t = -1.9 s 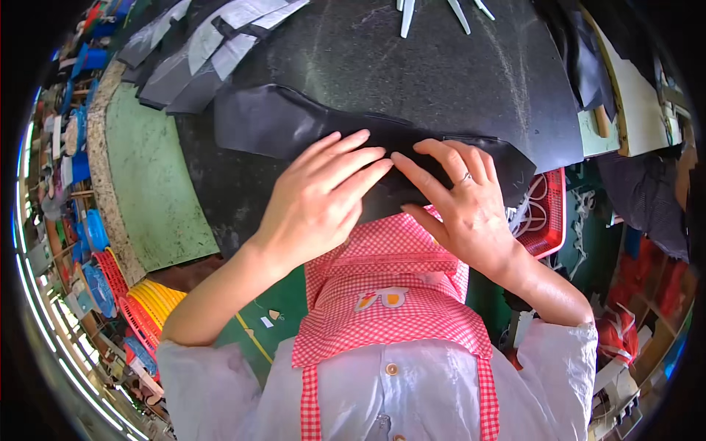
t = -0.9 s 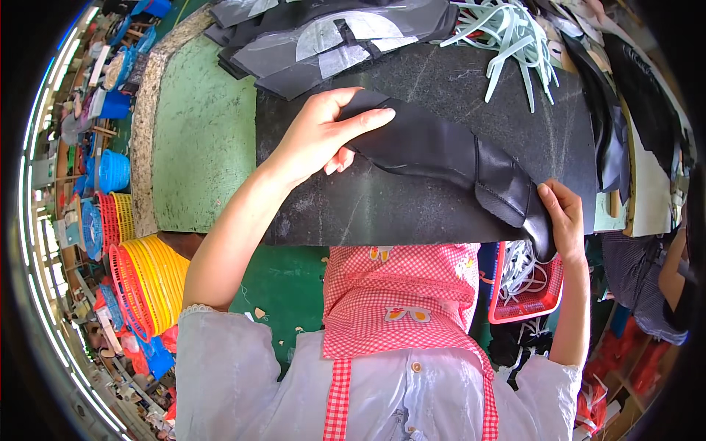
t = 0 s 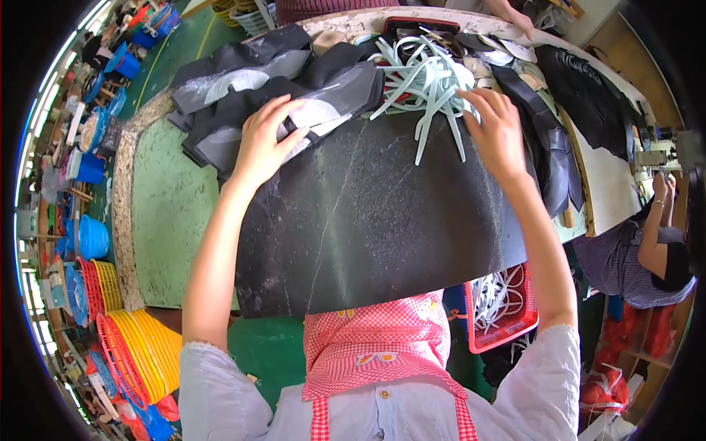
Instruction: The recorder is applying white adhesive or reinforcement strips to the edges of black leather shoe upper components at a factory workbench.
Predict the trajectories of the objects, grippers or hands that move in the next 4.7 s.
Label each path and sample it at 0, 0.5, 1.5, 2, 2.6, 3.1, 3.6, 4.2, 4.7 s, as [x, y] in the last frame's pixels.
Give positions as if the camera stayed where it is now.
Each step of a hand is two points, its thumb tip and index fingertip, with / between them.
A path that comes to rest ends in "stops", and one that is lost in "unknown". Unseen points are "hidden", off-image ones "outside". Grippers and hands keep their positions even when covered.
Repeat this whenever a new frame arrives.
black leather shoe upper: [303, 105] [304, 116] [366, 241] [364, 243] [369, 243] [379, 248] [379, 246] stops
white reinforcement strip: hidden [523, 89] [351, 273] [361, 258] [380, 257] [379, 262] [382, 253] stops
left hand: [300, 131]/[298, 102] [287, 123]/[287, 95] [326, 308]/[343, 295] [334, 315]/[346, 302] [346, 309]/[341, 267] [343, 305]/[339, 265] [364, 292]/[359, 251] [392, 291]/[398, 266] [363, 241]/[380, 184]
right hand: [466, 113]/[461, 95] [527, 90]/[521, 92] [345, 275]/[342, 267] [345, 261]/[347, 254] [370, 258]/[387, 245] [428, 262]/[430, 255] [428, 242]/[433, 233] [451, 229]/[457, 220] [417, 245]/[398, 208]

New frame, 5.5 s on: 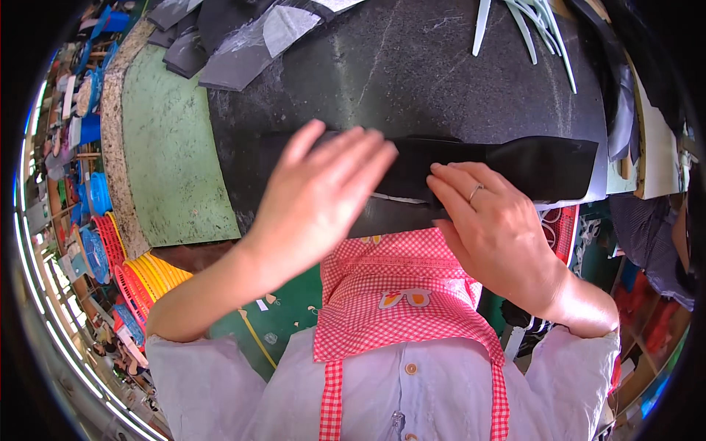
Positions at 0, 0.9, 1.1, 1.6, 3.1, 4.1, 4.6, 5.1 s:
black leather shoe upper: [425, 171] [428, 171] [420, 166] [427, 162] [422, 163] [618, 79] stops
black leather shoe upper: hidden hidden hidden hidden hidden outside [418, 44] outside
white reinforcement strip: hidden hidden hidden hidden hidden [483, 54] [482, 159] [429, 133]
left hand: [348, 186]/[385, 142] [309, 137]/[330, 128] [272, 128]/[295, 124] [418, 233]/[434, 156] [406, 195]/[453, 171] [316, 34]/outside [361, 110]/[378, 64] [203, 30]/[211, 12]
right hand: [443, 225]/[437, 180] [393, 192]/[367, 146] [363, 193]/[351, 168] [472, 200]/[456, 158] [483, 226]/[489, 182] [500, 96]/[486, 75] [511, 216]/[504, 202] [457, 178]/[452, 169]

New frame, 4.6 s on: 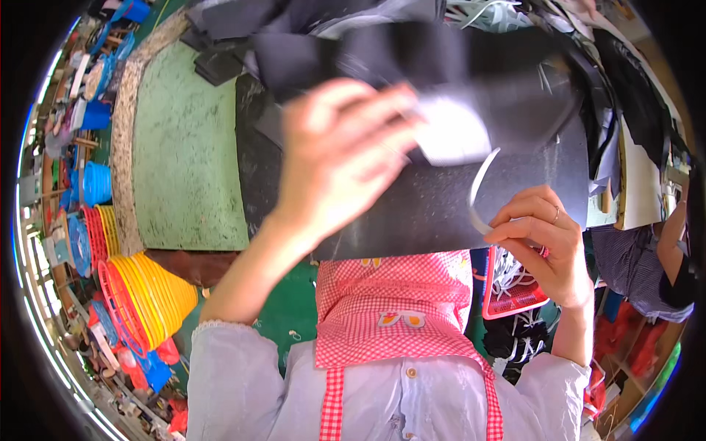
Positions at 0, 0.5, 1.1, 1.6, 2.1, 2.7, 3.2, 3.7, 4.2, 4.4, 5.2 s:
black leather shoe upper: [430, 94] [359, 39] [436, 189] [431, 188] [429, 197] [424, 193] [422, 191] [427, 187] [437, 211] [425, 208] [438, 211]
white reinforcement strip: [474, 193] [430, 170] [470, 217] [411, 209] [423, 208] [433, 203] [437, 201] [437, 200] hidden hidden hidden
left hand: [375, 146]/[398, 108] [247, 48]/[250, 31] [422, 265]/[447, 240] [368, 267]/[386, 250] [371, 256]/[380, 214] [436, 261]/[463, 221] [441, 247]/[456, 218] [414, 185]/[432, 151] [394, 235]/[413, 202] [372, 227]/[410, 183] [325, 168]/[360, 167]
right hand: [498, 240]/[491, 228] [451, 210]/[448, 202] [470, 225]/[473, 215] [386, 210]/[391, 202] [465, 211]/[474, 196] [507, 193]/[508, 183] [512, 182]/[523, 172] [466, 197]/[455, 160] [466, 255]/[455, 219] [439, 250]/[448, 216] [419, 227]/[406, 191]

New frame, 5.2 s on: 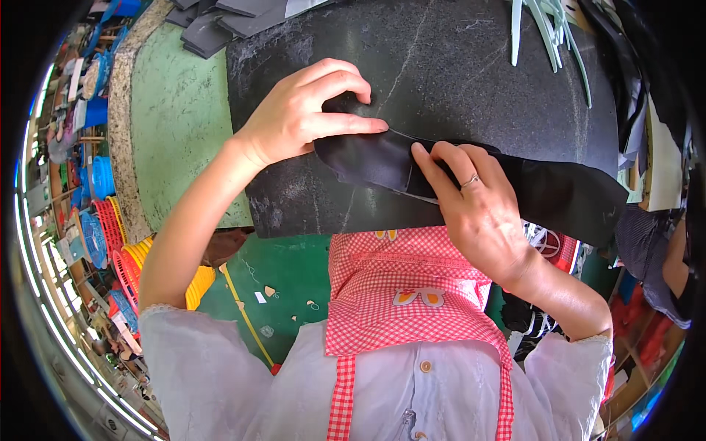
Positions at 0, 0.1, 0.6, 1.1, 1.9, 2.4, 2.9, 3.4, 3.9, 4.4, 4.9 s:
black leather shoe upper: [463, 176] [461, 173] [464, 177] [440, 163] [424, 173] [444, 160] [638, 96] [638, 96] [638, 96] hidden hidden
black leather shoe upper: hidden hidden hidden hidden hidden hidden outside outside [455, 47] [453, 156] [450, 158]
black leather shoe upper: hidden hidden hidden hidden hidden hidden outside [372, 47] [357, 49] [341, 52] [341, 52]
white reinforcement strip: hidden hidden hidden hidden hidden hidden hidden [520, 114] [567, 205] [439, 174] [453, 169]
left hand: [336, 129]/[375, 126] [320, 125]/[360, 130] [403, 235]/[421, 167] [515, 204]/[530, 146] [490, 193]/[516, 163] [457, 204]/[492, 192] outside [352, 68]/[367, 23] [435, 132]/[458, 77] [394, 234]/[424, 217] [408, 229]/[420, 183]
right hand: [444, 195]/[429, 154] [435, 202]/[420, 168] [491, 215]/[473, 185] [584, 191]/[561, 138] [577, 185]/[555, 162] [501, 223]/[503, 186] [654, 120]/[660, 113] [524, 143]/[511, 128] [564, 215]/[567, 197] [441, 176]/[445, 168] [473, 177]/[494, 158]

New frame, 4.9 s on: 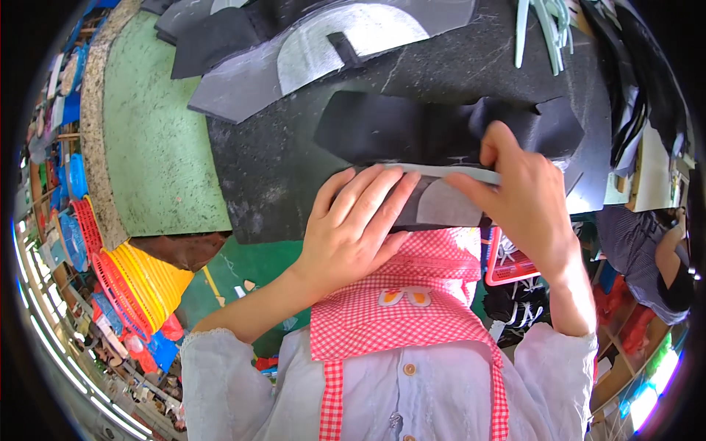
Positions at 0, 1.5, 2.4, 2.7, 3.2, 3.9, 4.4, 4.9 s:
black leather shoe upper: [447, 160] [450, 152] [458, 156] [470, 160] [490, 168] [485, 177] [483, 170] [475, 175]
white reinforcement strip: [447, 171] [430, 166] [478, 170] [480, 167] [486, 174] hidden hidden hidden
left hand: [397, 231]/[412, 184] [495, 222]/[501, 188] [493, 222]/[521, 178] [485, 227]/[494, 197] [469, 171]/[512, 131] [408, 205]/[444, 160] [356, 127]/[392, 100] [357, 124]/[383, 119]
right hand: [467, 179]/[491, 161] [475, 152]/[468, 136] [568, 147]/[555, 142] [509, 284]/[509, 282] [508, 151]/[534, 98] [497, 227]/[494, 193] [461, 163]/[443, 132] [455, 191]/[427, 146]

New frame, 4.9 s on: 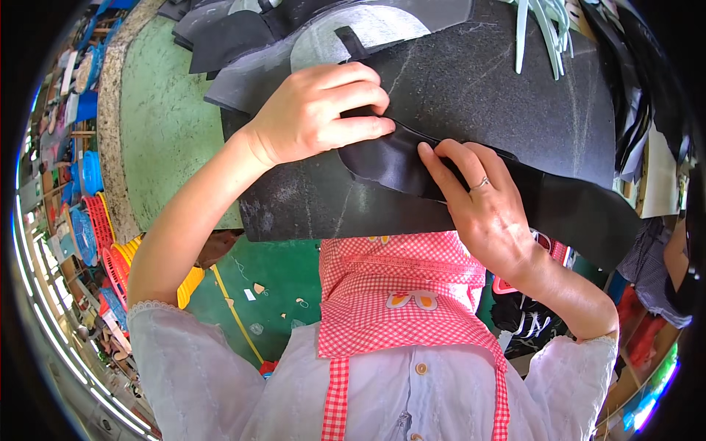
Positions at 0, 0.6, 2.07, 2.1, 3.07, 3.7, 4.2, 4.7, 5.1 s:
black leather shoe upper: [474, 176] [464, 174] [445, 171] [447, 169] [501, 103] [635, 105] stops
black leather shoe upper: [336, 35] [336, 35] [336, 35] [336, 35] [336, 35] [345, 16] [453, 123] [455, 153] [458, 152]
white reinforcement strip: hidden hidden hidden hidden hidden [521, 30] [497, 285] [432, 161] [447, 160]
left hand: [362, 130]/[387, 124] [369, 231]/[386, 163] [497, 211]/[523, 182] [489, 217]/[516, 188] [375, 78]/[390, 47] [345, 54]/[346, 7] [452, 183]/[492, 143] [383, 224]/[414, 205] [393, 217]/[416, 175]
right hand: [457, 194]/[428, 150] [500, 219]/[491, 198] [553, 222]/[548, 196] [551, 226]/[552, 199] [607, 161]/[609, 148] [530, 43]/[518, 27] [514, 270]/[505, 245] [440, 167]/[439, 158] [436, 157]/[450, 147]

